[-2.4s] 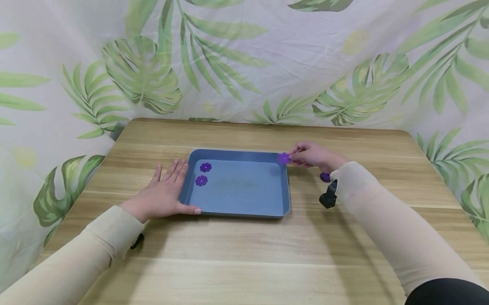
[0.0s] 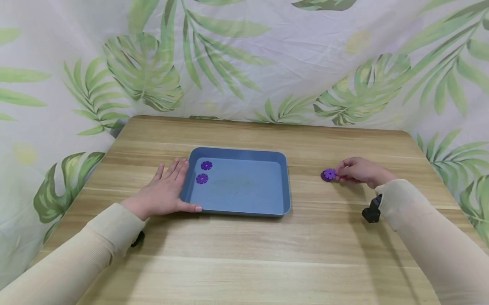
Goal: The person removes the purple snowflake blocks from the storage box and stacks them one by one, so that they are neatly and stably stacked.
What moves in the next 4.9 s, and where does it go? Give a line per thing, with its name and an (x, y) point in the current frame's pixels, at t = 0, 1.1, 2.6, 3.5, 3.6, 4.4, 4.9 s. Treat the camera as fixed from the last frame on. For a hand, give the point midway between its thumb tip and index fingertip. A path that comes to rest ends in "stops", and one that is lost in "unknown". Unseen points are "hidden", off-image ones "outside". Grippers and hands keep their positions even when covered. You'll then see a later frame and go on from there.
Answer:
right hand: (324, 174) (323, 173) (249, 152) (203, 160) (201, 160) (197, 165) (200, 168)

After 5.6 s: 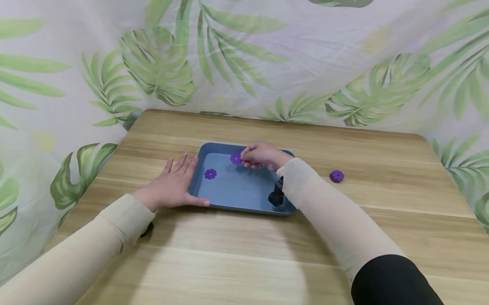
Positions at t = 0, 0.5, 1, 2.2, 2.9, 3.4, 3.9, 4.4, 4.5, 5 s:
purple snowflake block: (236, 158) (265, 153) (288, 150) (338, 160) (343, 171) (340, 174) stops
right hand: (232, 158) (260, 153) (283, 151) (330, 161) (337, 171) (335, 174) stops

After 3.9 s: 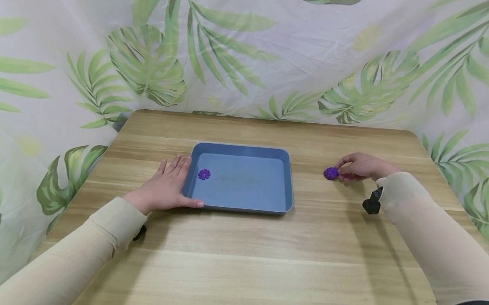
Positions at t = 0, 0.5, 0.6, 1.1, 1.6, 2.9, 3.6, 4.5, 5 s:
right hand: (327, 171) (327, 170) (326, 169) (327, 170) (325, 163) (221, 162) (198, 172) stops

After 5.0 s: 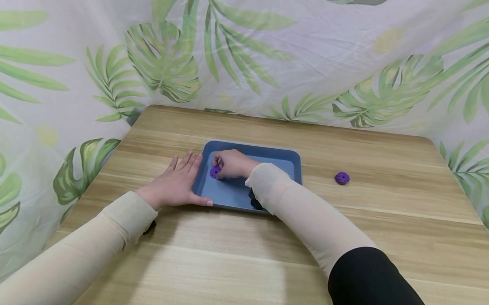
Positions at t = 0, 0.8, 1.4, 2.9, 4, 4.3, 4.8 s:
purple snowflake block: (215, 172) (237, 165) (257, 160) (295, 157) (337, 164) (346, 171) (347, 174)
right hand: (208, 171) (233, 163) (252, 159) (290, 156) (330, 163) (339, 170) (341, 174)

